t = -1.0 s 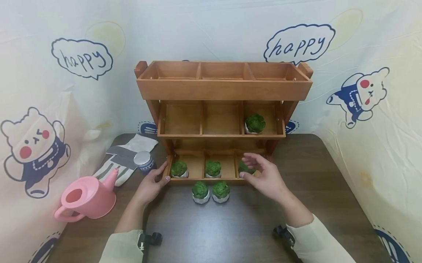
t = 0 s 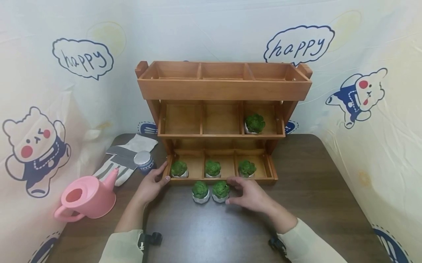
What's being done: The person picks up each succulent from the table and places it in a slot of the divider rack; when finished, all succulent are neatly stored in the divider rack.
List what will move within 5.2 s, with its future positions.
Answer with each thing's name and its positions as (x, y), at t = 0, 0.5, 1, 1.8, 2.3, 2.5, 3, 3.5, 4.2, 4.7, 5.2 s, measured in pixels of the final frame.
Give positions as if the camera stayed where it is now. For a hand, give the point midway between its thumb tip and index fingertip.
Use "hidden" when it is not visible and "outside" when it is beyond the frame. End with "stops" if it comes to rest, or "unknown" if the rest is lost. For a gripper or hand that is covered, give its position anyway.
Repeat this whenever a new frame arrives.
green succulent in white pot: (221, 192) (221, 192) (219, 193) (221, 194) (222, 188) (223, 184) (225, 171) (224, 158) (222, 139) (220, 123) (214, 122)
right hand: (220, 191) (216, 193) (214, 195) (216, 195) (217, 189) (217, 184) (220, 172) (220, 159) (217, 140) (215, 125) (210, 123)

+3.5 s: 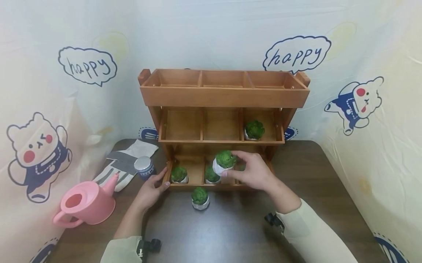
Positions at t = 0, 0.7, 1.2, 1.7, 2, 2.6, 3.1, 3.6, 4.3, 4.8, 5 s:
green succulent in white pot: (224, 163) (222, 144) (220, 129) (215, 127) (213, 129) stops
right hand: (220, 164) (217, 146) (215, 131) (211, 128) (209, 130) (209, 131) (213, 131) (217, 136) (218, 152) (211, 170) (209, 176)

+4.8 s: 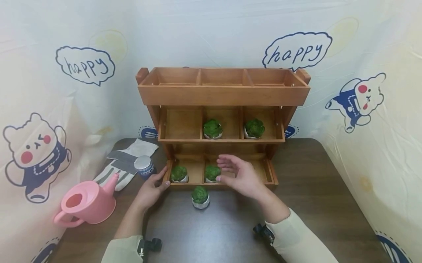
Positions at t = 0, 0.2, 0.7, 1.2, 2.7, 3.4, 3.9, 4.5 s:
green succulent in white pot: (200, 197) (200, 197) (200, 197) (200, 197) (196, 200) (193, 188) (189, 176) (179, 158)
right hand: (211, 169) (208, 175) (204, 190) (199, 196) (189, 200) (187, 188) (183, 177) (172, 161)

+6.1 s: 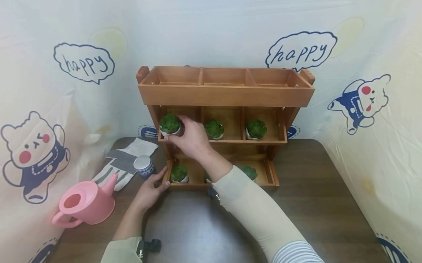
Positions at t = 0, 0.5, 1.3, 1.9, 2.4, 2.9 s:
right hand: (164, 127) (166, 129) (169, 130) (171, 130) (178, 138) (193, 150)

